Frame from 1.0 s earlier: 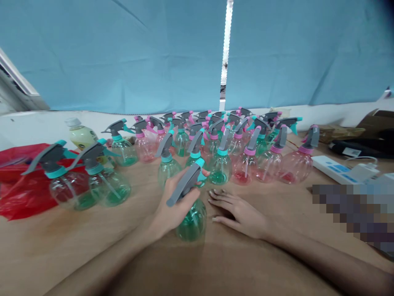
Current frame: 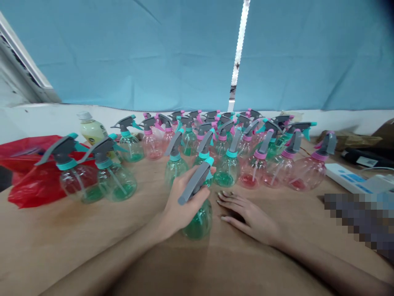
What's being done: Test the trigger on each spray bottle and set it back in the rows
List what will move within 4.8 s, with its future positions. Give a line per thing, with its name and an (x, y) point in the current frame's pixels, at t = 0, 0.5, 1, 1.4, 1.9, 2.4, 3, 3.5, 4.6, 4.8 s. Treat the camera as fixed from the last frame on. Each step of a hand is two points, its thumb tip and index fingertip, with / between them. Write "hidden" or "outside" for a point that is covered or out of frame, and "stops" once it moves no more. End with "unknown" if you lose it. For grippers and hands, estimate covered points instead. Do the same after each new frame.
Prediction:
left hand: (206, 186)/(215, 177) (207, 186)/(212, 179) (206, 187)/(215, 174) (205, 188)/(214, 174) (203, 188)/(216, 179) (203, 186)/(212, 181) (205, 186)/(214, 173) (204, 186)/(214, 173) (203, 186)/(211, 180) (202, 187)/(209, 186)

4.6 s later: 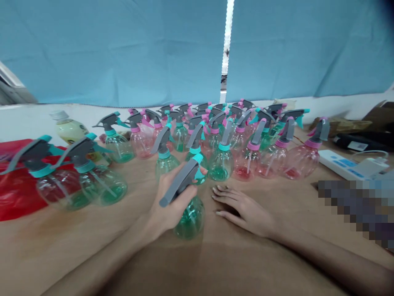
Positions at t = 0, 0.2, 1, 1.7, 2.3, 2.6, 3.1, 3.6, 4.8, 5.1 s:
left hand: (193, 185)/(202, 178) (192, 186)/(199, 185) (194, 181)/(202, 176) (195, 180)/(203, 173) (195, 181)/(202, 179) (197, 180)/(203, 183) (195, 181)/(203, 180) (196, 180)/(202, 181) (194, 180)/(198, 185) (195, 181)/(198, 184)

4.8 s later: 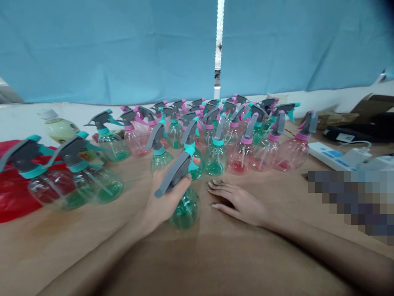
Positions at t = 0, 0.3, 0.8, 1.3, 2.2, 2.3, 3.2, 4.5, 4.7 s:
green spray bottle with grey and teal trigger head: (183, 200) (183, 199) (183, 199) (184, 199) (183, 203) (184, 202) (174, 206) (130, 175) (129, 174)
left hand: (188, 175)/(192, 180) (189, 175)/(192, 178) (189, 175)/(194, 178) (190, 175)/(195, 177) (194, 174)/(194, 176) (194, 173)/(198, 171) (185, 173)/(187, 167) (113, 208)/(115, 187) (114, 208)/(114, 186)
right hand: (215, 208)/(207, 192) (215, 208)/(207, 192) (216, 209)/(207, 192) (216, 208)/(207, 192) (215, 208)/(207, 192) (215, 208)/(207, 192) (189, 234)/(186, 192) (120, 187)/(132, 162) (119, 188)/(130, 159)

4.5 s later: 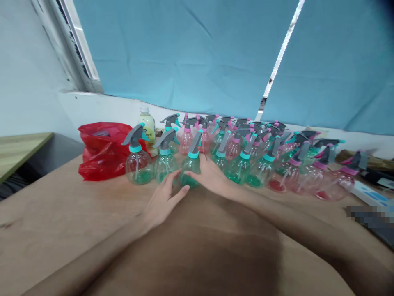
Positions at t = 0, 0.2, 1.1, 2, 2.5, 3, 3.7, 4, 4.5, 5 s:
green spray bottle with grey and teal trigger head: (219, 160) (219, 160) (218, 162) (244, 207) (263, 209) (255, 196) (253, 192) (249, 193) stops
left hand: (187, 185)/(181, 171) (187, 186)/(181, 170) (205, 194)/(204, 186) (272, 193)/(256, 168) (283, 189)/(287, 179) (265, 175)/(269, 162) (261, 176)/(265, 172) (257, 176)/(261, 175) (259, 174)/(262, 167) (257, 175)/(263, 162)
right hand: (188, 172)/(196, 154) (186, 172)/(195, 151) (215, 165)/(226, 146) (238, 216)/(241, 191) (282, 230)/(268, 197) (266, 211)/(256, 197) (265, 213)/(254, 196) (266, 212)/(254, 197) (267, 210)/(255, 197) (268, 209)/(256, 197)

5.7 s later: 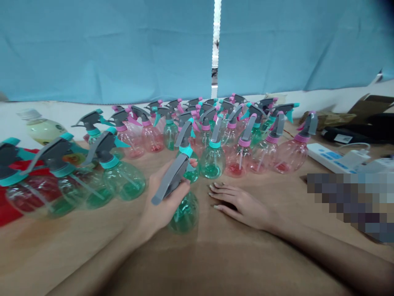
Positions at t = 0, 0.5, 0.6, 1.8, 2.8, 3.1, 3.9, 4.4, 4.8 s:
left hand: (187, 179)/(194, 163) (188, 179)/(194, 167) (188, 179)/(194, 164) (185, 183)/(192, 177) (188, 181)/(196, 166) (188, 180)/(196, 165) (186, 182)/(196, 172) (185, 184)/(192, 183) (188, 181)/(195, 165)

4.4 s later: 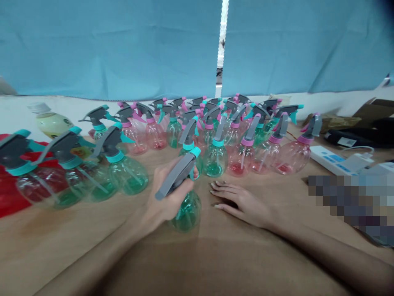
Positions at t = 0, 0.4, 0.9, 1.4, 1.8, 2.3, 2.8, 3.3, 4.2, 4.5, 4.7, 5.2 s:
left hand: (189, 179)/(195, 179) (191, 177)/(199, 161) (192, 176)/(198, 165) (192, 177)/(199, 164) (192, 176)/(199, 164) (191, 177)/(199, 168) (190, 178)/(195, 176) (191, 177)/(198, 165) (193, 177)/(200, 163) (193, 176)/(200, 162) (193, 176)/(200, 162) (192, 176)/(198, 168)

